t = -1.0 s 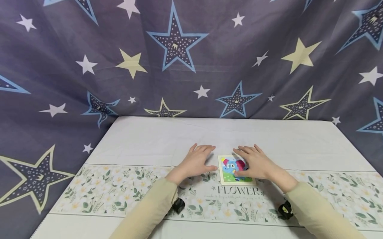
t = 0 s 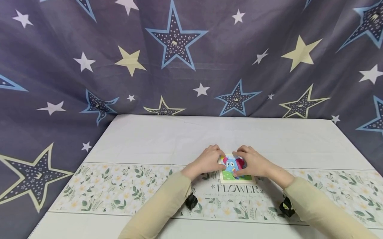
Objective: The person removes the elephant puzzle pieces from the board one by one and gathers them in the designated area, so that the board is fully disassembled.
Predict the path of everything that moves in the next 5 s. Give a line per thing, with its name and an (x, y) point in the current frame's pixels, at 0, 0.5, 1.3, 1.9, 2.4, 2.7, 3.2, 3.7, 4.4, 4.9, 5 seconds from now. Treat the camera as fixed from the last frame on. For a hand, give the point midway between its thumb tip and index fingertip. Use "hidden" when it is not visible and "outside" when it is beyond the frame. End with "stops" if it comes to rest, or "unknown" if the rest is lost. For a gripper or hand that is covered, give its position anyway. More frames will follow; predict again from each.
yellow and pink elephant ear puzzle piece: (225, 159) (225, 160) (224, 159) (224, 158) (224, 157) (224, 158) (224, 158) (223, 158) (216, 158) (205, 156) (203, 156)
left hand: (222, 161) (223, 160) (222, 159) (223, 158) (222, 157) (221, 156) (220, 156) (220, 155) (212, 152) (201, 151) (199, 151)

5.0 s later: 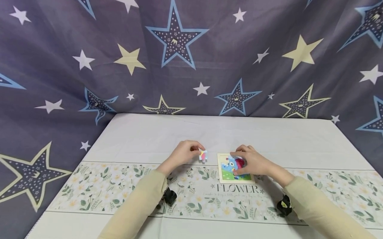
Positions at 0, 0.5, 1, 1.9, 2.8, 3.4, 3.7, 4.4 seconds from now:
yellow and pink elephant ear puzzle piece: (203, 155) (195, 155) (186, 155) (178, 156) stops
left hand: (199, 150) (191, 151) (182, 151) (174, 151) (174, 152) (174, 152) (174, 151) (186, 150)

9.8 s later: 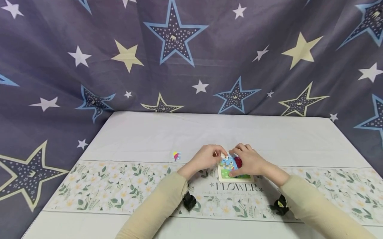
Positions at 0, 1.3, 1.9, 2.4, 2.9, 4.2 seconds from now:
blue elephant trunk puzzle piece: (225, 162) (198, 162) (189, 162) (182, 163) (178, 166) (176, 168)
left hand: (221, 157) (192, 157) (183, 158) (177, 159) (173, 161) (171, 161)

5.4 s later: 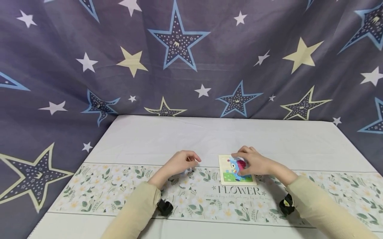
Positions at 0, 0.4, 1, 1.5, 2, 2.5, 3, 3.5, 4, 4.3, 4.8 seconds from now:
left hand: (195, 162) (208, 165) (221, 170) (225, 173) (224, 175) (224, 176) (225, 175) (224, 172) (223, 171) (222, 169) (217, 168)

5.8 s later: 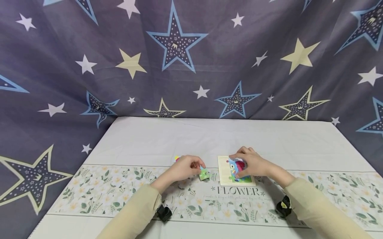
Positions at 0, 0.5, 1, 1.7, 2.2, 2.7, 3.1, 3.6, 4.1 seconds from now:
green grass puzzle piece: (203, 175) (193, 175) (187, 175) (178, 180) (175, 183) (175, 184) stops
left hand: (200, 169) (189, 170) (183, 169) (175, 174) (173, 176) stops

